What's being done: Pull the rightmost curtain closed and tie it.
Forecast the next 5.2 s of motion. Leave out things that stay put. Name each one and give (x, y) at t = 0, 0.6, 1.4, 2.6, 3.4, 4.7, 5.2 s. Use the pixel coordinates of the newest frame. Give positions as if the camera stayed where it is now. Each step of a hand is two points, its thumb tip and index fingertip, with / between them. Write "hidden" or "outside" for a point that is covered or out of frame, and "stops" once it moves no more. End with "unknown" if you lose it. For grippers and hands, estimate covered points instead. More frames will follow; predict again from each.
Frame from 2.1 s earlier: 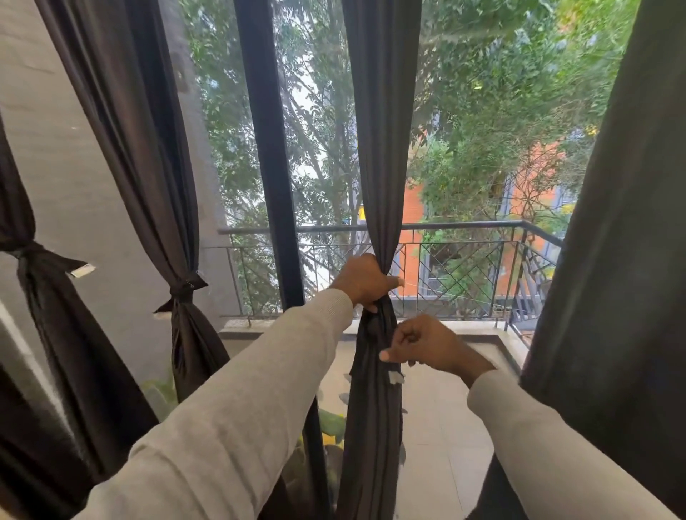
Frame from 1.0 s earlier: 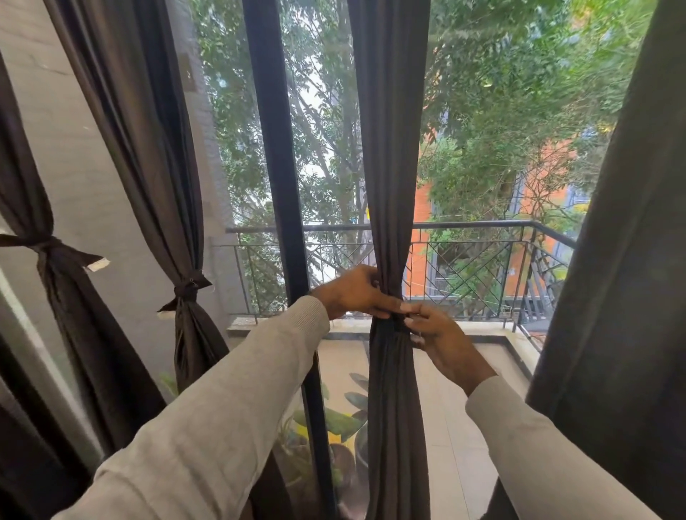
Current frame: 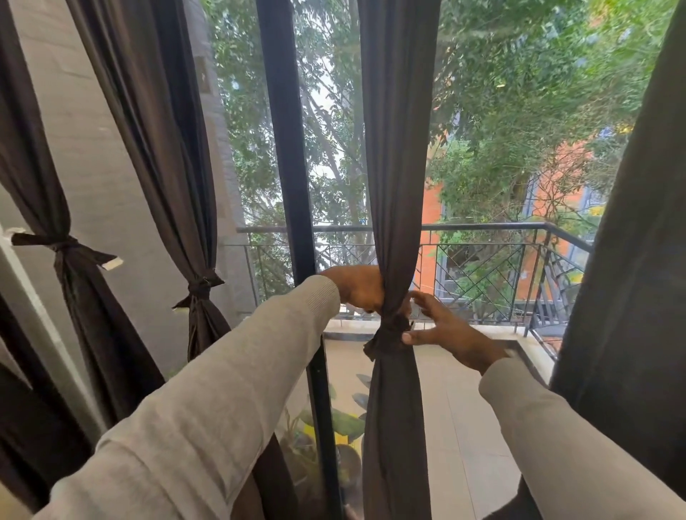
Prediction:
dark brown curtain: (397, 268) (388, 273) (404, 276) (401, 271) (402, 263) (436, 178) (444, 189)
left hand: (387, 315)/(395, 320) (386, 312)/(394, 317) (392, 305)/(377, 304) (384, 330)/(373, 340) (388, 308)/(385, 285) (414, 236)/(418, 206) (425, 237)/(429, 219)
right hand: (400, 336)/(405, 292) (398, 337)/(431, 311) (412, 332)/(429, 361) (382, 314)/(384, 318) (406, 307)/(407, 286) (432, 228)/(446, 201) (450, 228)/(449, 218)

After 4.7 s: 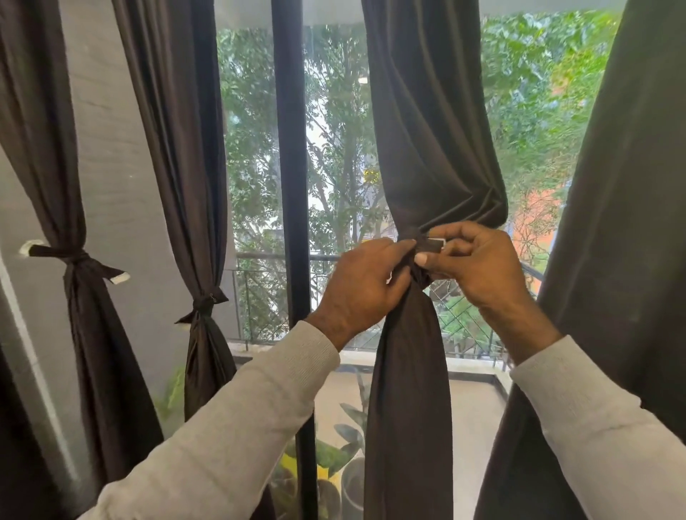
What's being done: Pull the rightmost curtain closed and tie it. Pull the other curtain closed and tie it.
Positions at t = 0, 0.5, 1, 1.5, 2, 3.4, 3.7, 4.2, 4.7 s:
dark brown curtain: (423, 220) (430, 229) (430, 232) (432, 239) (429, 250) (392, 202) outside stops
left hand: (405, 265)/(409, 241) (414, 267)/(417, 252) (414, 270)/(412, 281) (428, 297)/(421, 296) (412, 293)/(393, 299) (328, 142)/(320, 155) (374, 90)/(353, 100) (657, 35)/(600, 71) outside
right hand: (420, 259)/(431, 238) (435, 260)/(433, 252) (437, 258)/(435, 249) (438, 264)/(436, 261) (442, 268)/(442, 268) (462, 156)/(472, 177) (460, 116)/(466, 149) outside outside

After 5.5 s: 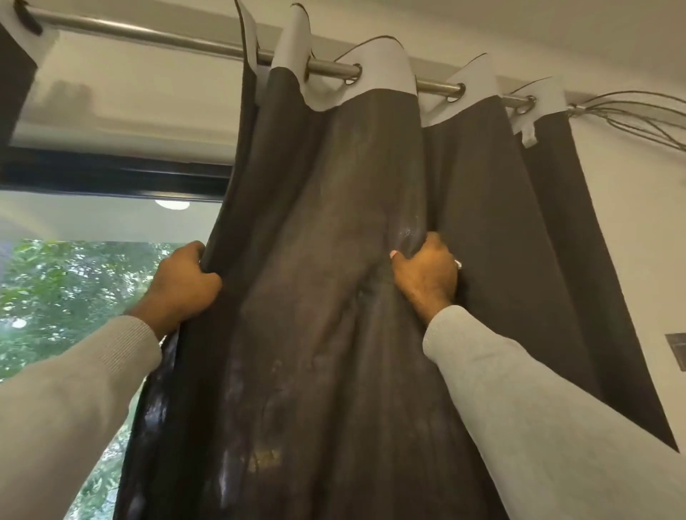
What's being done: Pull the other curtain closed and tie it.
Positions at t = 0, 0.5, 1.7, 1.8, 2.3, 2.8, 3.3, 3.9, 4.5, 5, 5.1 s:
dark brown curtain: (359, 311) (382, 317) (406, 290) (410, 285) (377, 301) (366, 497) outside outside outside outside outside
left hand: (211, 282)/(213, 268) (318, 211)/(300, 220) (390, 183)/(397, 198) (424, 192)/(415, 210) (390, 333)/(382, 311) outside outside outside outside outside outside
right hand: (396, 252)/(425, 241) (334, 268)/(309, 241) (405, 197)/(381, 210) (428, 168)/(376, 210) (334, 230)/(355, 219) (355, 441)/(367, 424) (343, 508)/(369, 480) outside outside outside outside

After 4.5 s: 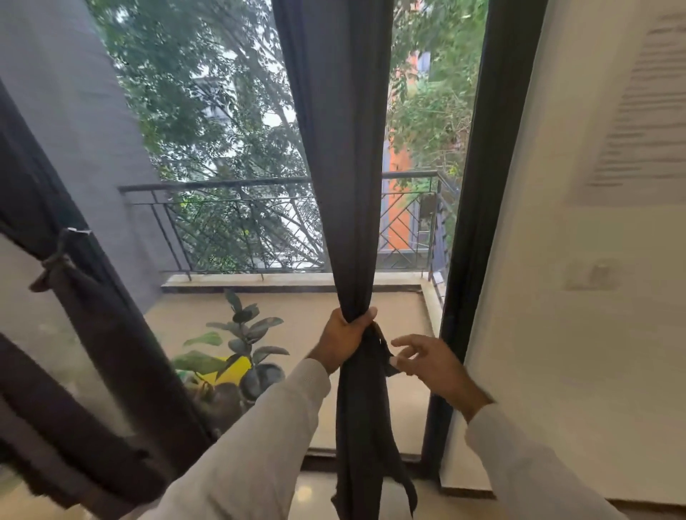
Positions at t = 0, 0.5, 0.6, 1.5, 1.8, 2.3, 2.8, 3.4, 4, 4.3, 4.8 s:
dark brown curtain: (354, 263) (353, 266) (354, 267) (357, 274) (354, 280) (365, 291) (363, 289) (371, 277) (360, 273) (355, 246) (356, 233)
left hand: (380, 306)/(377, 325) (373, 312)/(379, 328) (373, 310)/(378, 323) (381, 331)/(376, 329) (369, 354)/(362, 332) (383, 364)/(383, 355) (378, 360)/(383, 354) (362, 332)/(373, 340) (354, 332)/(343, 342) (340, 341)/(341, 354) (310, 324)/(324, 328)
right hand: (388, 361)/(389, 350) (381, 348)/(384, 334) (381, 344)/(380, 344) (401, 337)/(396, 341) (412, 337)/(407, 342) (405, 350)/(396, 359) (393, 338)/(387, 336) (383, 316)/(388, 306) (372, 356)/(373, 349) (348, 332)/(333, 336) (309, 310)/(316, 304)

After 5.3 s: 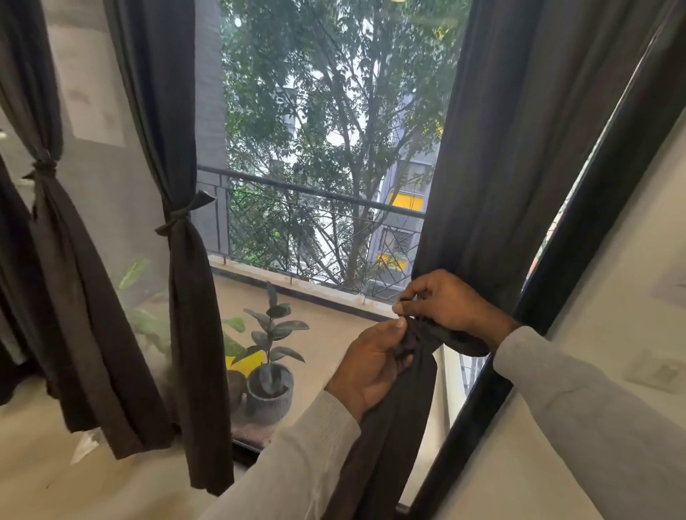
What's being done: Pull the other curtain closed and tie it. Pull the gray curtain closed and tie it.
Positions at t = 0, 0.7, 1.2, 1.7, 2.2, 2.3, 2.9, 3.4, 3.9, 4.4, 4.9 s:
dark brown curtain: (466, 257) (464, 277) (455, 280) (455, 274) (455, 284) (454, 280) (435, 304) (423, 304) (423, 304) (423, 304) hidden
left hand: (409, 322)/(417, 325) (393, 337)/(398, 343) (389, 340)/(396, 350) (397, 324)/(403, 323) (404, 352)/(411, 361) (403, 358)/(406, 370) (409, 390)/(394, 395) (387, 374)/(381, 369) (595, 519)/(580, 465) outside outside
right hand: (392, 308)/(403, 310) (409, 345)/(388, 319) (402, 333)/(399, 331) (418, 325)/(413, 325) (440, 324)/(442, 331) (452, 321)/(452, 328) (437, 344)/(443, 348) (442, 392)/(457, 378) outside outside unknown

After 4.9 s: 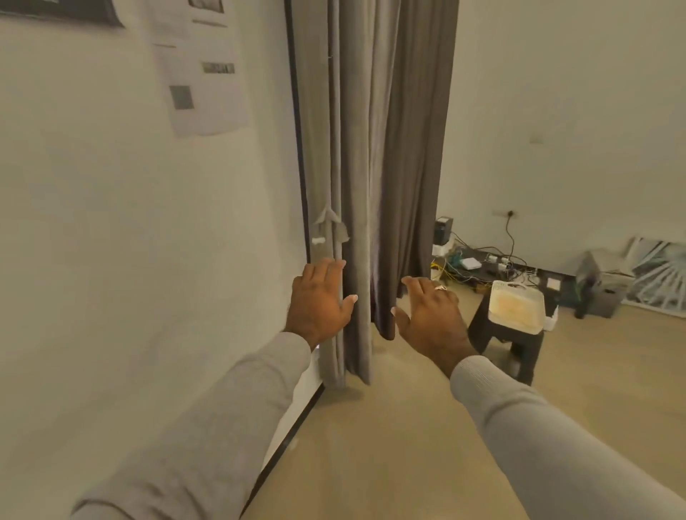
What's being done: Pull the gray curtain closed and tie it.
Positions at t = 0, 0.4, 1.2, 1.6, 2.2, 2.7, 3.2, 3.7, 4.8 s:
shiny gray curtain: (345, 182) (345, 182) (345, 182) (373, 10) outside outside outside outside outside
left hand: (355, 295)/(341, 265) (388, 212)/(382, 186) (377, 46)/(370, 18) outside outside outside outside outside outside
right hand: (393, 307)/(403, 280) (412, 223)/(421, 202) (383, 71)/(386, 49) outside outside outside outside outside outside

